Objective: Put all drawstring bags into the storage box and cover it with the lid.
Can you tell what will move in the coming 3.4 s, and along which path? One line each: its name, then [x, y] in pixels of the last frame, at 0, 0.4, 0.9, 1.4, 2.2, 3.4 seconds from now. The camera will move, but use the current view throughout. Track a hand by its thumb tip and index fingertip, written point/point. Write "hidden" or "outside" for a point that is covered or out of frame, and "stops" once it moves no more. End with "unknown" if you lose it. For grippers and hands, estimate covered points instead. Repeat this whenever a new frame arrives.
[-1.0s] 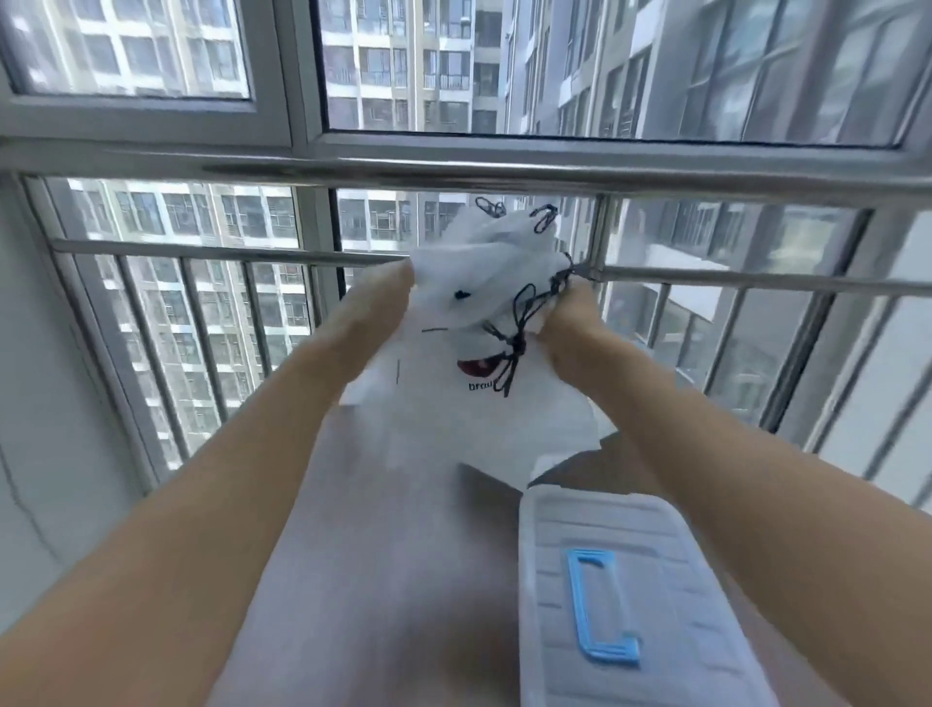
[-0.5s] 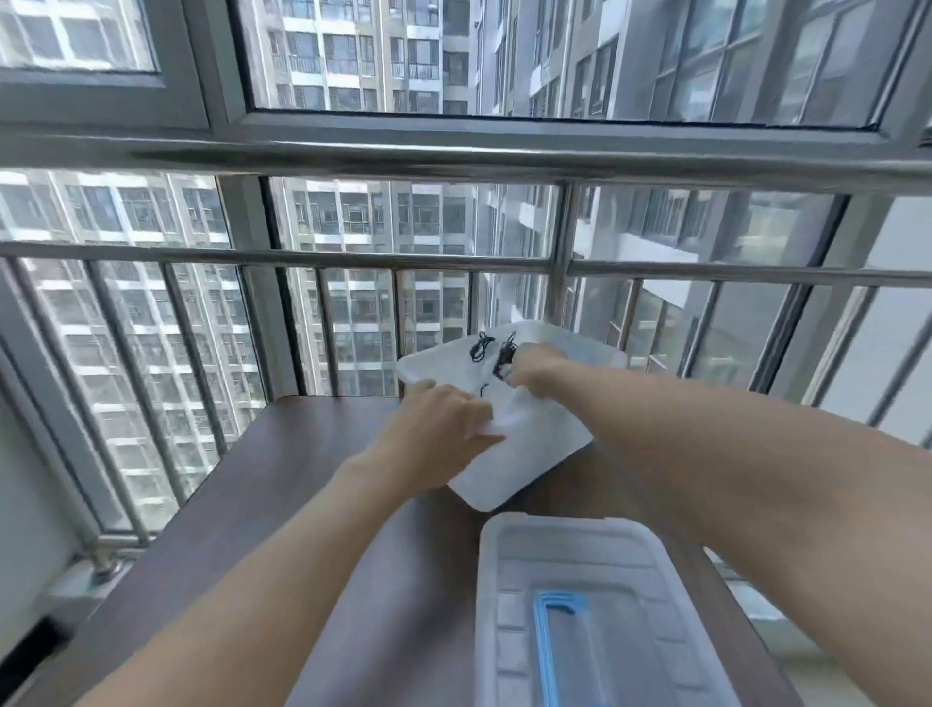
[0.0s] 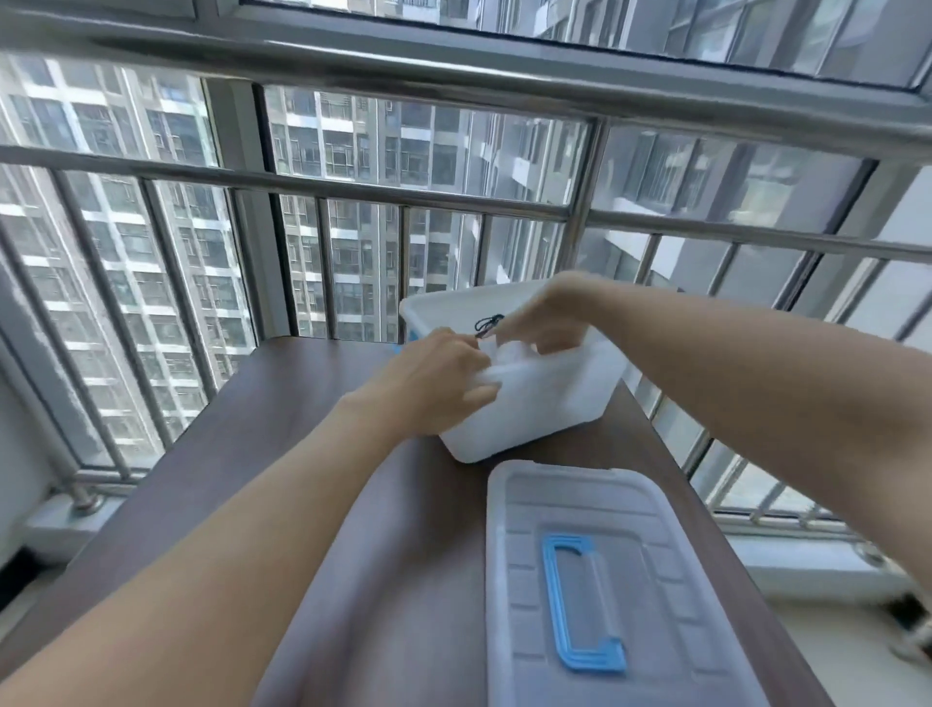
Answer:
bunch of white drawstring bags: [498, 343] [508, 346] [514, 351] [507, 363] hidden hidden
translucent white storage box: [521, 382] [531, 381] [509, 391] [498, 405] [494, 416] [482, 414]
translucent lid with blue handle: [604, 598] [604, 598] [597, 624] [594, 274] [502, 346] [495, 344]
left hand: [496, 382]/[464, 395] [490, 398]/[453, 329] [471, 404]/[415, 401] [444, 416]/[441, 413] [359, 341]/[368, 353] [405, 316]/[386, 331]
right hand: [487, 316]/[511, 335] [610, 621]/[526, 578] [568, 581]/[548, 570] [616, 226]/[592, 187] [558, 314]/[578, 309] [585, 328]/[606, 358]

